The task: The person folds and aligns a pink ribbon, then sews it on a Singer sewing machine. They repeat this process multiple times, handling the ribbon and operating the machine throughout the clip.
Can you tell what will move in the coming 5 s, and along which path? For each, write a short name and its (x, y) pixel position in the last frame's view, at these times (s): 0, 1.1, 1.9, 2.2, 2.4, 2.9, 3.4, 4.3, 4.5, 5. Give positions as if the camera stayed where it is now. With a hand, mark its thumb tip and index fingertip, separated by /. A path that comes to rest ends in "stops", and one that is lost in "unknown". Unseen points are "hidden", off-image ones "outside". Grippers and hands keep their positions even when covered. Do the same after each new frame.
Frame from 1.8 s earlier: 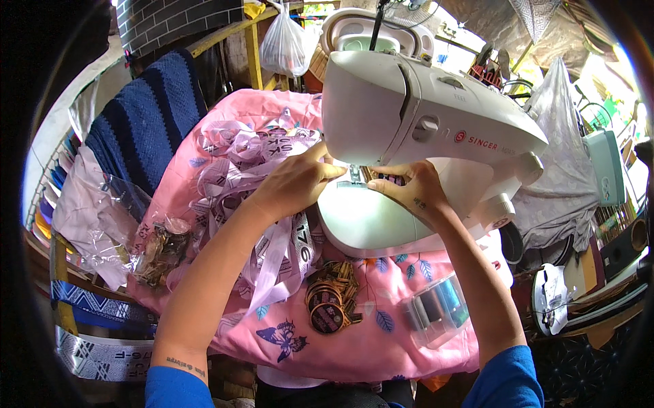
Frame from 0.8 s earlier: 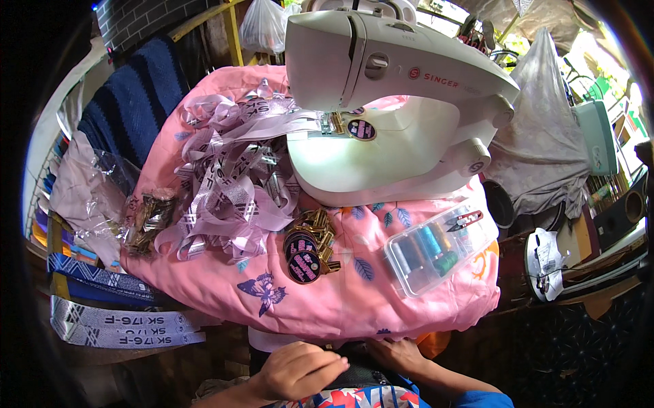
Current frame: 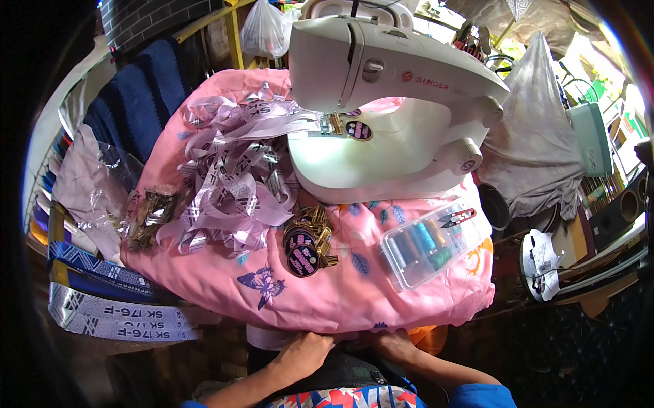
pink printed ribbon: hidden (426, 270) (281, 258) (303, 274) (355, 301) (361, 284) (326, 285) (269, 272) (269, 272) (267, 266)
left hand: (331, 350)/(330, 339) (407, 338)/(453, 261) (132, 240)/(150, 251) (277, 261)/(277, 219) (348, 280)/(355, 293) (321, 308)/(339, 291) (407, 274)/(404, 272) (385, 316)/(389, 311) (384, 315)/(391, 311) (378, 312)/(392, 319)
right hand: (363, 346)/(361, 339) (336, 363)/(365, 297) (403, 297)/(401, 288) (379, 307)/(378, 298) (391, 312)/(388, 299) (457, 279)/(452, 270) (459, 281)/(455, 265) (437, 284)/(436, 277) (438, 288)/(438, 280) (457, 258)/(430, 240)

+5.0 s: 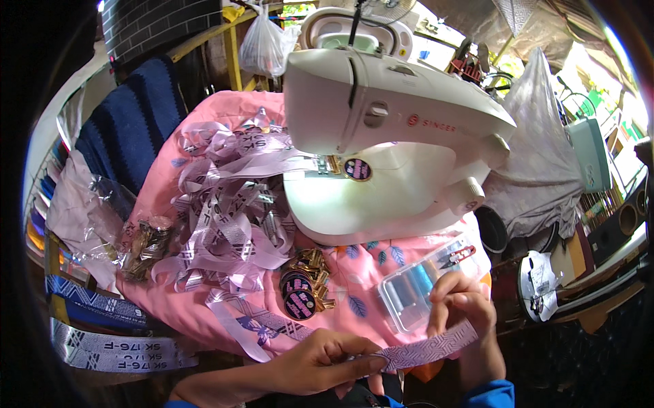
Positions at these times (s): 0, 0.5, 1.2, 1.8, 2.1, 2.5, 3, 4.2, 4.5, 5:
pink printed ribbon: (268, 322) (293, 336) (335, 353) (327, 351) (322, 352) (324, 352) (330, 356) (333, 355) (337, 352) (342, 350)
round black and gold medal: hidden (300, 303) (300, 299) (301, 295) (296, 298) (300, 305) (311, 326) (320, 325) (327, 321) (316, 320)
left hand: (377, 366)/(391, 369) (370, 366)/(382, 378) (319, 303)/(322, 302) (299, 280)/(313, 267) (310, 292)/(309, 274) (307, 295)/(307, 287) (321, 339)/(325, 298) (329, 348)/(333, 324) (331, 346)/(336, 322) (315, 338)/(309, 326)
right hand: (457, 317)/(432, 301) (399, 334)/(391, 339) (431, 339)/(417, 344) (361, 329)/(353, 333) (357, 324)/(348, 326) (356, 327)/(348, 328) (357, 337)/(353, 341) (345, 343)/(347, 342) (345, 337)/(347, 338) (342, 328)/(335, 332)

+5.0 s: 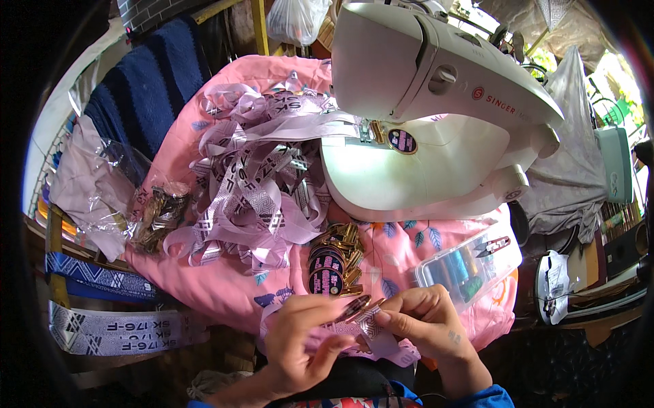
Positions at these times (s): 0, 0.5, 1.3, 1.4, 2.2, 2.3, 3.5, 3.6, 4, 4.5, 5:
pink printed ribbon: (376, 342) (352, 351) (289, 250) (292, 237) (290, 224) (290, 225) (291, 220) (291, 220) (292, 217) (289, 209) (290, 185)
round black and gold medal: (354, 308) (363, 299) (389, 177) (391, 168) (391, 153) (390, 149) (388, 148) (388, 148) (388, 144) (388, 143) (405, 143)
left hand: (348, 328)/(342, 312) (355, 308)/(359, 309) (367, 174)/(371, 172) (357, 158)/(357, 149) (344, 157)/(358, 150) (347, 155)/(357, 148) (343, 146)/(354, 136) (342, 146)/(353, 136) (344, 143)/(352, 131) (339, 137)/(349, 131) (306, 138)/(322, 116)
right hand: (379, 316)/(369, 320) (392, 302)/(409, 299) (382, 173)/(388, 184) (384, 159)/(389, 170) (378, 152)/(390, 152) (378, 150)/(395, 147) (384, 139)/(392, 135) (384, 139)/(393, 134) (381, 137)/(393, 128) (381, 134)/(389, 126) (401, 139)/(408, 123)

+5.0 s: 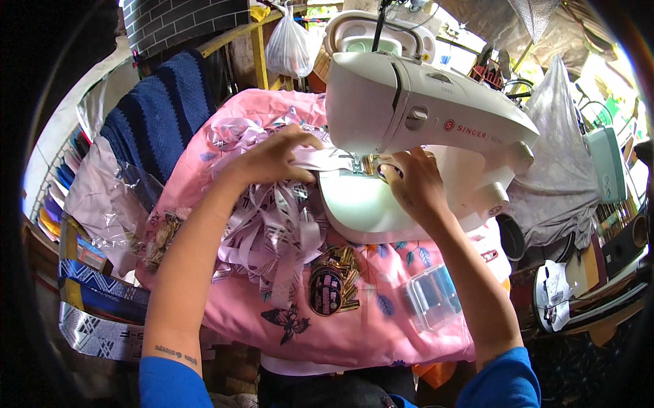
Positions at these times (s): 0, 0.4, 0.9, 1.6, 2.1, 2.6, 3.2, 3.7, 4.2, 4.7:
pink printed ribbon: (288, 214) (267, 210) stops
pink printed ribbon: hidden hidden hidden (392, 371) (264, 319) (312, 303) (281, 307) (270, 304) (264, 306) (270, 305)
left hand: (301, 172)/(315, 151) (233, 185)/(200, 120) (360, 407)/(369, 396) (398, 402)/(441, 392) (135, 184)/(156, 172) (196, 255)/(199, 271) (408, 325)/(408, 315) (404, 314)/(405, 311) (387, 344)/(398, 330) (396, 347)/(398, 337)
right hand: (385, 169)/(391, 155) (382, 384)/(375, 377) (391, 383)/(380, 374) (381, 372)/(386, 350) outside/(330, 401) (433, 346)/(432, 341) (427, 344)/(429, 335) (408, 341)/(416, 331) (426, 342)/(426, 308) (418, 343)/(428, 311)

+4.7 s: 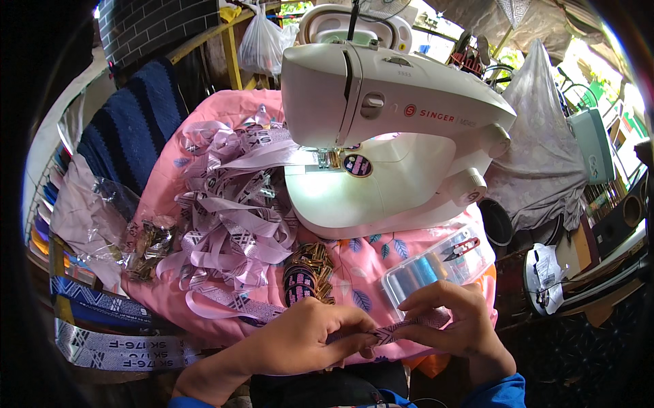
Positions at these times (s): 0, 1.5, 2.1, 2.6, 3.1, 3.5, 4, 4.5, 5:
pink printed ribbon: (243, 305) (263, 329) (307, 358) (307, 359) (307, 359) (309, 360) (312, 357) (315, 358) (324, 360)
round black and gold medal: hidden (299, 297) (298, 284) (298, 285) (297, 287) (302, 296) (300, 307) (301, 312) (320, 315)
left hand: (372, 344)/(375, 333) (371, 369)/(385, 373) (317, 308)/(318, 307) (317, 310)/(314, 312) (301, 287)/(304, 290) (312, 310)/(316, 283) (321, 325)/(316, 295) (325, 333)/(324, 304) (332, 337)/(337, 314)
right hand: (397, 338)/(404, 306) (423, 363)/(404, 367) (382, 322)/(373, 325) (383, 322)/(379, 328) (357, 325)/(353, 327) (355, 321)/(353, 324) (354, 333)/(354, 333) (352, 328)/(355, 330) (350, 327)/(349, 333)

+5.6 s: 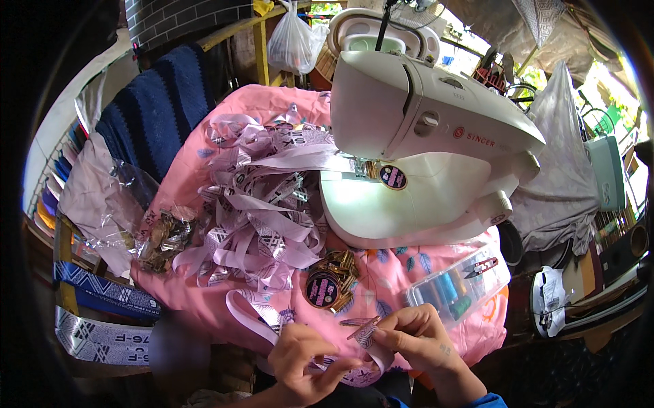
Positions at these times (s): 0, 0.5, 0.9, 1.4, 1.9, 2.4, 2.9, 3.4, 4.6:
pink printed ribbon: (342, 367) (310, 357) (281, 320) (299, 258) (297, 254) (295, 250) (294, 247) (293, 247) (273, 210)
round black and gold medal: (358, 323) (346, 312) (385, 279) (393, 192) (393, 190) (397, 185) (396, 183) (395, 180) (386, 178)
left hand: (353, 353)/(339, 339) (351, 317)/(355, 318) (358, 270)/(358, 273) (344, 183)/(344, 169) (342, 190)/(354, 181) (343, 185)/(354, 175) (340, 181)/(348, 173) (339, 179)/(349, 171) (263, 155)/(261, 133)
right hand: (380, 335)/(368, 340) (378, 296)/(366, 286) (368, 259)/(369, 274) (372, 183)/(381, 185) (368, 184)/(379, 168) (382, 174)/(394, 170) (384, 171)/(397, 170) (386, 169)/(396, 171) (388, 298)/(388, 288)

